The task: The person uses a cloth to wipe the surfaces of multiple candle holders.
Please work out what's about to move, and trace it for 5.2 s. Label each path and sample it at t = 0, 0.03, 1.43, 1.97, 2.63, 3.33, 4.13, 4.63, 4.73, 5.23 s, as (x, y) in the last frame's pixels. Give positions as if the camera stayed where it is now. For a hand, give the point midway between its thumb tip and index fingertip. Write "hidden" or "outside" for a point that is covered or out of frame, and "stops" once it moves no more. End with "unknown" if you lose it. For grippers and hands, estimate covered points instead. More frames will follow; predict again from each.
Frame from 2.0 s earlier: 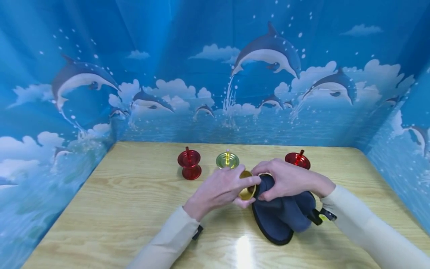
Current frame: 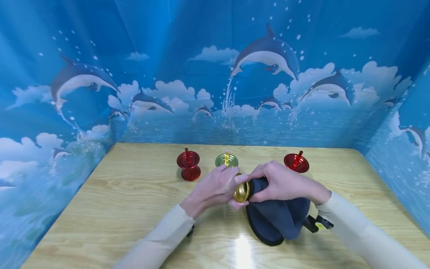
dark blue cloth with yellow underside: (275, 213) (276, 213) (267, 211) (272, 210) (259, 204) (253, 208) (278, 195) (274, 197) (278, 199) (277, 200)
gold candle holder: (246, 190) (246, 190) (241, 187) (242, 188) (235, 168) (243, 162) (246, 177) (258, 191) stops
left hand: (249, 190) (249, 191) (244, 187) (246, 189) (238, 167) (227, 155) (232, 164) (247, 175) stops
right hand: (246, 191) (246, 193) (244, 187) (247, 187) (243, 175) (246, 190) (285, 164) (266, 170) (262, 174) (255, 175)

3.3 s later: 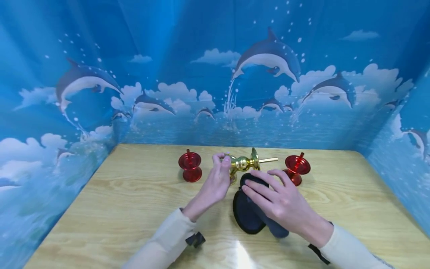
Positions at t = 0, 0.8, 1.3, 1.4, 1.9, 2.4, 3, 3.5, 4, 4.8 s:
dark blue cloth with yellow underside: (254, 208) (280, 196) (275, 198) (279, 200) (279, 201) (276, 208) (277, 203) (277, 195) (277, 195) (285, 198)
gold candle holder: (245, 163) (248, 178) (259, 192) (259, 192) (256, 192) (260, 193) (255, 190) (251, 182) (248, 172) (257, 183)
left hand: (228, 156) (233, 165) (248, 176) (248, 176) (247, 178) (251, 181) (247, 178) (240, 170) (236, 164) (252, 188)
right hand: (247, 191) (286, 165) (267, 171) (263, 175) (257, 176) (252, 184) (258, 177) (282, 165) (284, 169) (288, 172)

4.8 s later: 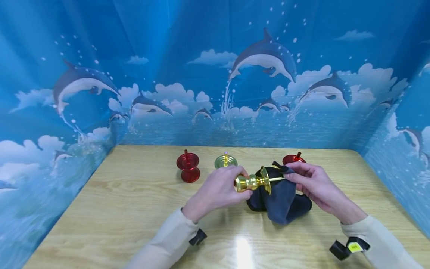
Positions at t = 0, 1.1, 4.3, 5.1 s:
dark blue cloth with yellow underside: (282, 197) (289, 199) (349, 192) (317, 213)
gold candle holder: (254, 182) (260, 186) (261, 169) (261, 169)
left hand: (249, 188) (263, 189) (253, 185) (219, 167)
right hand: (285, 172) (293, 171) (381, 164) (325, 177)

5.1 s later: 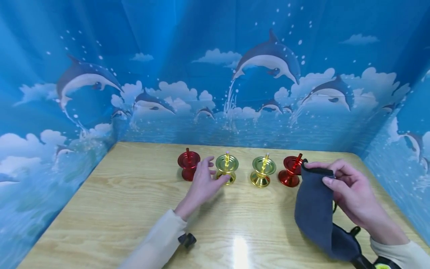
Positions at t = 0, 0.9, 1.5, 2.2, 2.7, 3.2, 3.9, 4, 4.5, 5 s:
dark blue cloth with yellow underside: (318, 214) (283, 197) (260, 189) (257, 195) (257, 198) (258, 198) (257, 198) stops
gold candle holder: (226, 168) (226, 165) (227, 169) (228, 171) (231, 175) (233, 174) (233, 177) (233, 176) (232, 175) (229, 175)
left hand: (221, 167) (227, 164) (231, 168) (233, 174) (238, 179) (240, 177) (237, 177) (237, 177) (238, 175) (234, 177)
right hand: (327, 179) (303, 164) (266, 159) (250, 166) (246, 163) (248, 167) (255, 165) (253, 166) (244, 170) (246, 168)

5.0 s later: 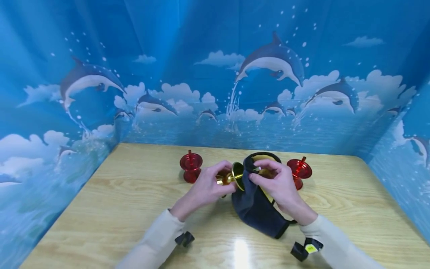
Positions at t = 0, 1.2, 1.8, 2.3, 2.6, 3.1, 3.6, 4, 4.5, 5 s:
dark blue cloth with yellow underside: (257, 203) (253, 204) (253, 208) (260, 214) (261, 214) (259, 215) (257, 211) (258, 210) (271, 210) (275, 209)
gold candle holder: (231, 178) (229, 174) (232, 181) (237, 183) (237, 181) (233, 177) (230, 174) (228, 174) (231, 183) (236, 190)
left hand: (236, 180) (234, 174) (236, 183) (239, 185) (239, 183) (237, 180) (234, 176) (233, 174) (233, 186) (238, 195)
right hand: (249, 171) (245, 182) (240, 183) (246, 176) (247, 173) (241, 181) (249, 176) (246, 178) (253, 179) (252, 183)

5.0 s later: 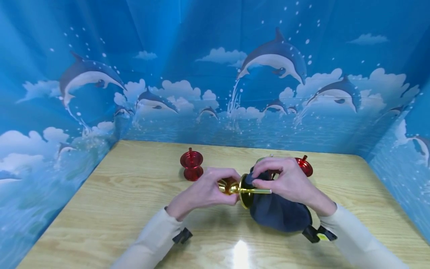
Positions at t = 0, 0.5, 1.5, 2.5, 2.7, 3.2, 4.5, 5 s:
dark blue cloth with yellow underside: (276, 208) (274, 206) (276, 210) (271, 204) (270, 204) (262, 199) (270, 204) (270, 203)
gold candle holder: (236, 188) (235, 186) (240, 177) (240, 179) (240, 177) (237, 166) (244, 179) (243, 178)
left hand: (239, 194) (238, 191) (234, 173) (240, 187) (239, 178) (236, 165) (240, 182) (240, 193)
right hand: (253, 181) (260, 179) (265, 180) (253, 173) (253, 171) (254, 168) (258, 169) (256, 171)

